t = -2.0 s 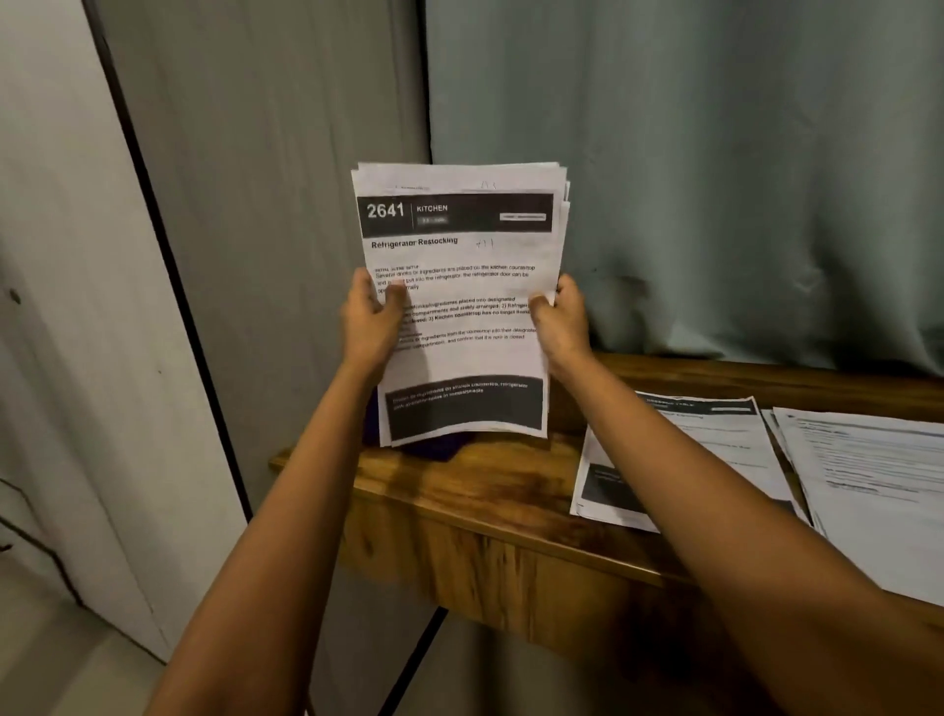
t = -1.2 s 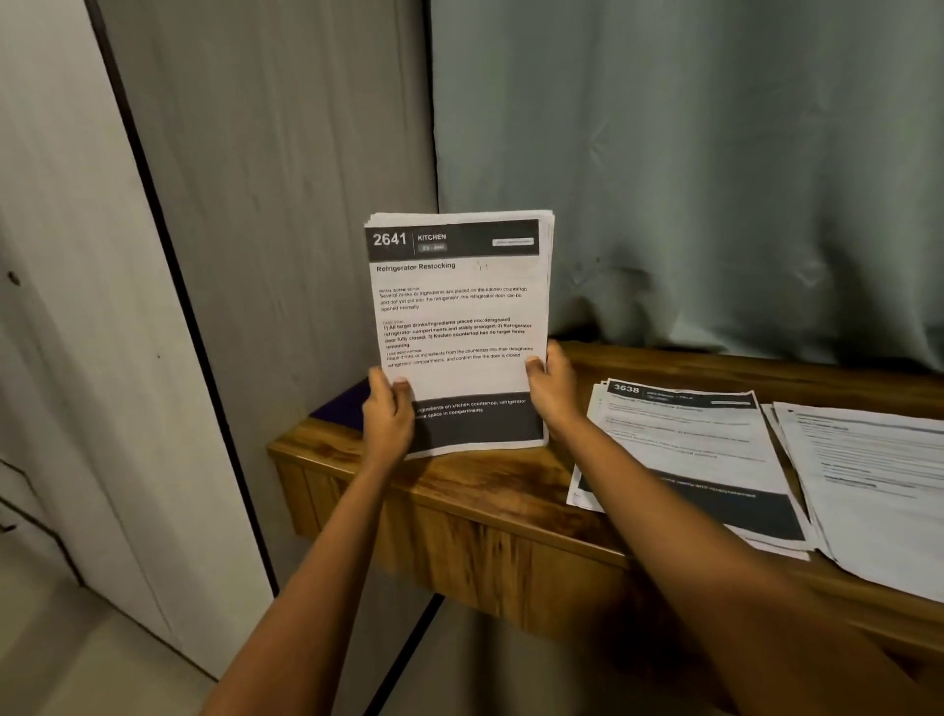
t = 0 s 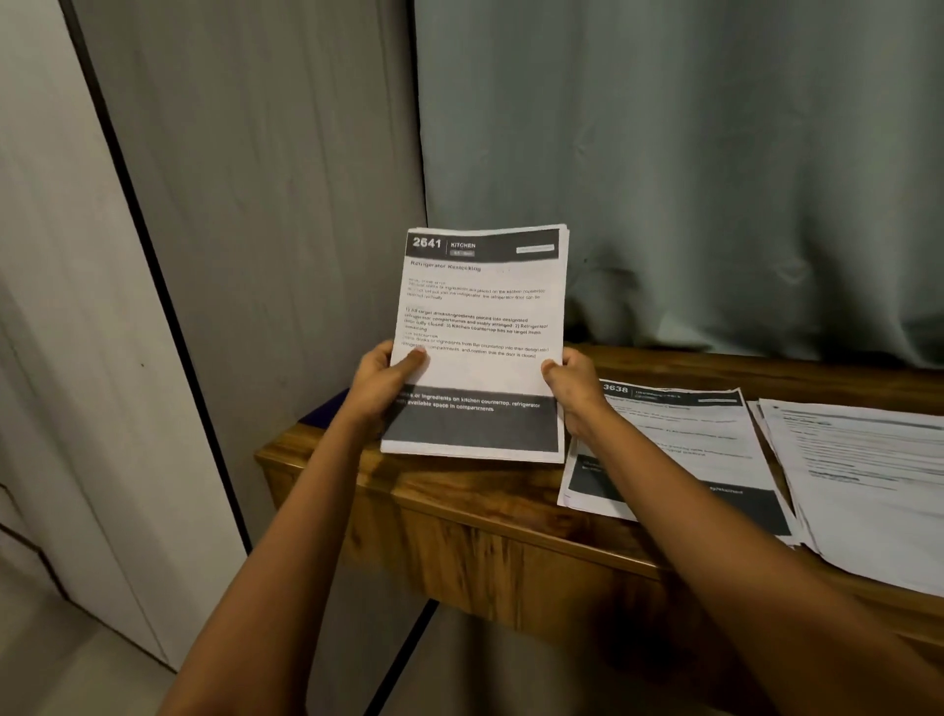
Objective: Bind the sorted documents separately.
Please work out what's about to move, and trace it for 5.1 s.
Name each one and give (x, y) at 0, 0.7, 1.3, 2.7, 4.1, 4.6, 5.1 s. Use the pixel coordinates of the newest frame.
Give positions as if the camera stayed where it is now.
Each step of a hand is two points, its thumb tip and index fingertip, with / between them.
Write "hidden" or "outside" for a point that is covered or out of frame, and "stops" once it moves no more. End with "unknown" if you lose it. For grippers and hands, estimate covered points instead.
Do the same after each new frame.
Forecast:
paper stack headed 2641 Kitchen: (479, 343) (462, 330) (469, 341) (470, 350) (477, 338) (481, 382) (493, 422)
left hand: (422, 351)/(422, 348) (417, 298)/(410, 292) (426, 338)/(428, 336) (422, 224)/(442, 221) (429, 311)/(439, 315) (426, 400)/(427, 411) (426, 400)/(422, 397)
right hand: (544, 361)/(534, 352) (526, 328)/(527, 313) (524, 313)/(521, 304) (490, 228)/(481, 232) (539, 309)/(529, 319) (540, 365)/(535, 362) (554, 410)/(558, 402)

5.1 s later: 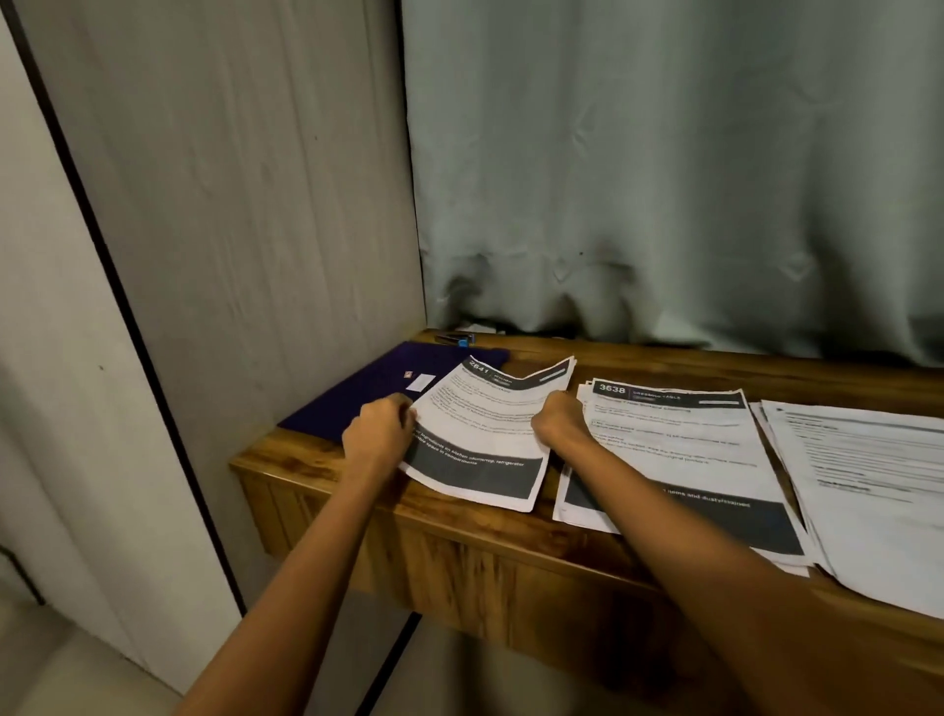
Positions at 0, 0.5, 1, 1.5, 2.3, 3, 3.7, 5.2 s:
paper stack headed 3638 Dressing Table: (677, 462) (677, 462) (677, 462) (687, 467) (688, 463) (766, 475) (787, 359) (728, 509)
left hand: (411, 405)/(408, 401) (407, 407)/(402, 407) (543, 417)/(523, 394) (615, 473)/(591, 451) (616, 476)/(597, 461) (685, 490)/(662, 476) (672, 318)/(645, 323) (628, 442)/(600, 412)
right hand: (548, 414)/(552, 405) (538, 418)/(561, 401) (668, 419)/(679, 415) (727, 454)/(751, 445) (731, 455)/(752, 444) (810, 459)/(816, 448) (833, 379)/(833, 354) (787, 464)/(799, 455)

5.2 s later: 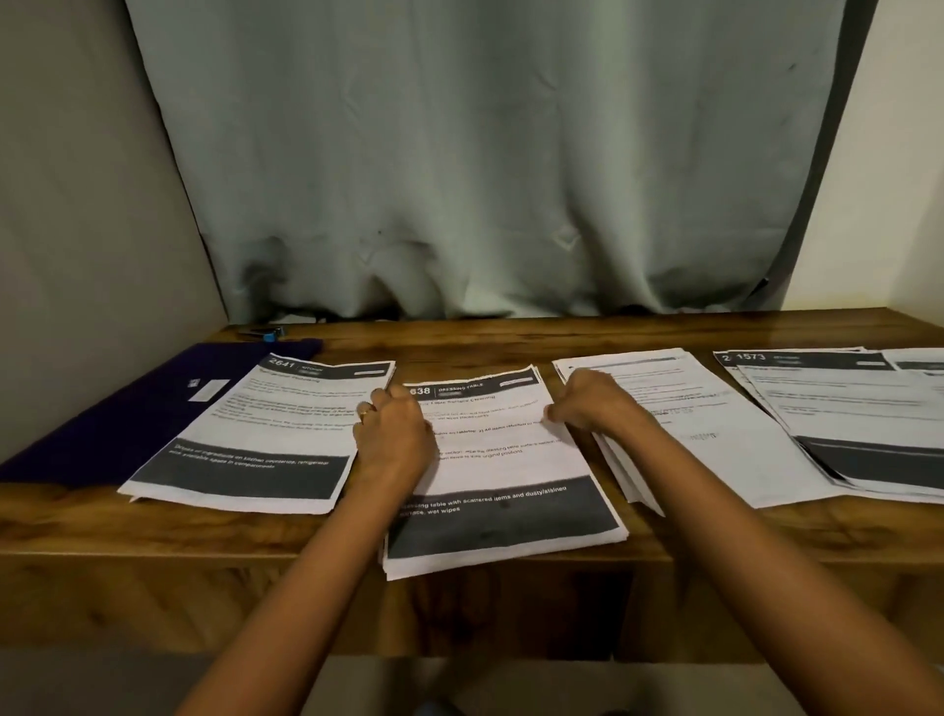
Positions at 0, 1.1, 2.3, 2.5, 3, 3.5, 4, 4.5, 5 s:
left hand: (419, 418)/(393, 392) (470, 350)/(470, 339) (463, 383)/(474, 370) (463, 383)/(475, 371) (463, 361)/(483, 363) (456, 382)/(474, 376) (454, 385)/(473, 373) (449, 374)/(453, 348) (442, 341)/(465, 353)
right hand: (550, 412)/(561, 401) (530, 410)/(523, 381) (526, 395)/(537, 376) (524, 393)/(534, 382) (530, 360)/(509, 390) (538, 391)/(541, 389) (532, 391)/(540, 386) (539, 378)/(537, 380) (545, 346)/(549, 352)

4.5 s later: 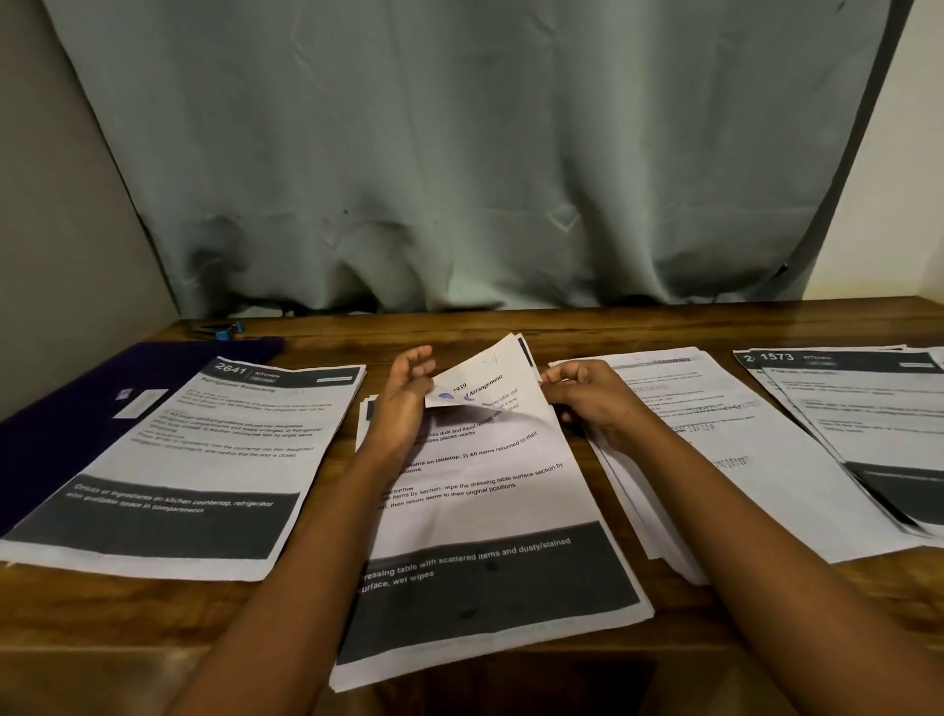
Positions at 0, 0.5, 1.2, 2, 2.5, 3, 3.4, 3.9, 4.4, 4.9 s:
paper stack headed 3638 Dressing Table: (484, 509) (494, 489) (493, 501) (489, 512) (496, 504) (497, 494) (500, 493) (495, 494) (493, 507) (478, 508)
printed sheet with handwritten notes: hidden hidden hidden (500, 395) (500, 378) (505, 364) (585, 333) (718, 267) (693, 300) (583, 379)
left hand: (425, 386)/(431, 353) (414, 347)/(445, 361) (442, 356)/(452, 356) (388, 346)/(441, 396) (399, 341)/(450, 376) (398, 324)/(453, 361) (441, 346)/(461, 344) (479, 412)/(440, 356) (436, 360)/(445, 380) (392, 334)/(423, 348)
right hand: (534, 389)/(532, 390) (542, 351)/(547, 358) (530, 362)/(511, 367) (526, 412)/(541, 389) (535, 382)/(544, 381) (569, 343)/(569, 348) (680, 306)/(683, 310) (830, 319)/(830, 321) (813, 330)/(810, 328) (667, 318)/(661, 317)

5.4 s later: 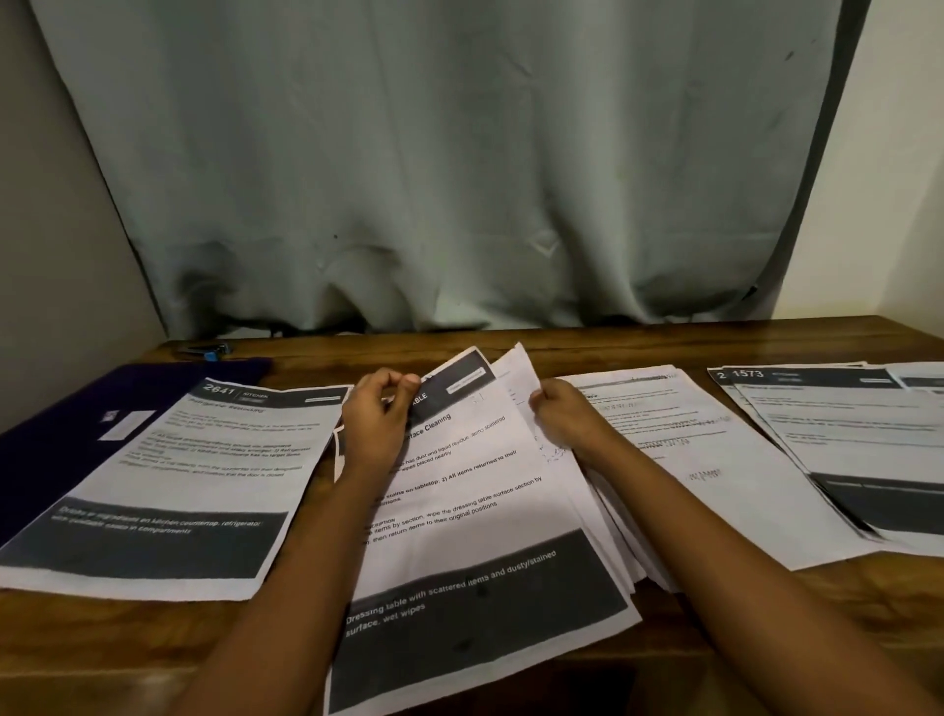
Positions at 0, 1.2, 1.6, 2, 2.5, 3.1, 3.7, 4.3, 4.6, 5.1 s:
printed sheet with handwritten notes: (531, 435) (502, 402) (496, 388) hidden hidden hidden hidden hidden hidden hidden
sheet with photos and QR code: hidden hidden hidden hidden hidden (506, 411) (494, 377) (579, 319) (687, 197) (597, 367)
left hand: (412, 370)/(413, 390) (465, 413)/(448, 400) (457, 378)/(446, 364) (396, 355)/(444, 402) (399, 357)/(440, 403) (388, 351)/(428, 412) (409, 339)/(444, 382) (451, 360)/(434, 336) (448, 392)/(422, 385) (414, 373)/(426, 380)
right hand: (533, 388)/(521, 396) (486, 437)/(511, 403) (497, 438)/(504, 403) (507, 374)/(509, 393) (524, 413)/(525, 398) (528, 379)/(517, 394) (516, 400)/(518, 402) (664, 276)/(662, 281) (811, 152)/(806, 168) (642, 294)/(640, 294)

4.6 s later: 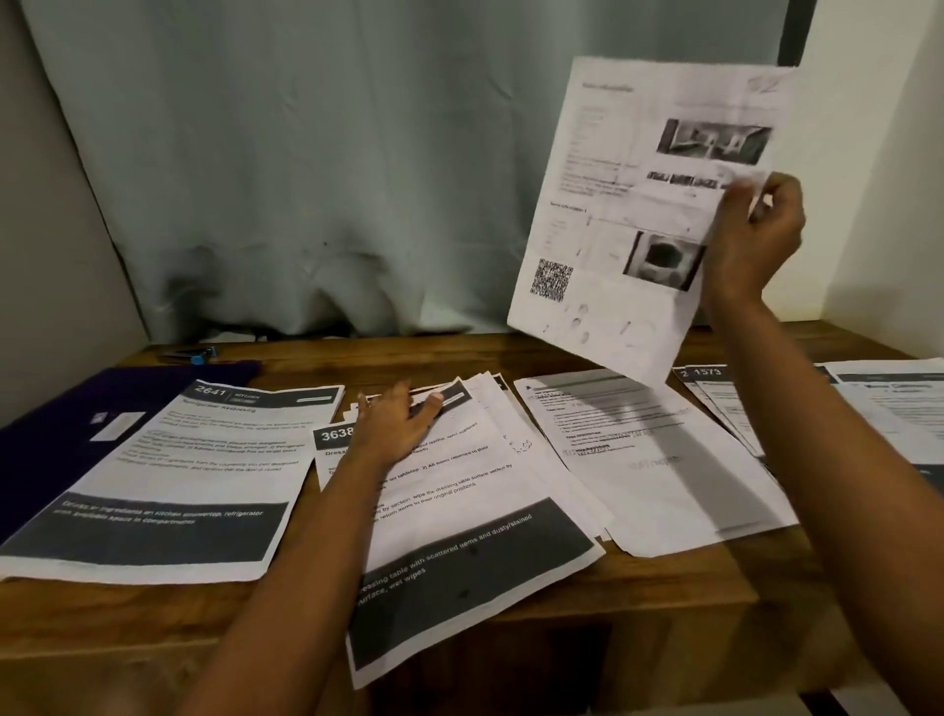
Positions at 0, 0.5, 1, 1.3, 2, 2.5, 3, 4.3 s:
paper stack headed 3638 Dressing Table: (451, 505) (452, 502) (457, 494) (450, 499) (467, 501) (469, 492) (457, 432) (431, 319)
sheet with photos and QR code: (649, 214) (573, 365) (536, 435) (513, 422) hidden hidden hidden hidden
left hand: (437, 390)/(411, 385) (405, 372)/(416, 379) (428, 366)/(430, 370) (426, 373)/(409, 363) (431, 476)/(357, 435) (399, 462)/(369, 444) (379, 410)/(388, 387) (368, 335)/(350, 332)
right hand: (749, 179)/(746, 192) (613, 299)/(611, 299) (531, 357)/(520, 371) (504, 426)/(510, 395) (487, 437)/(494, 433) (496, 454)/(504, 434) (503, 376)/(502, 361) (509, 331)/(503, 324)

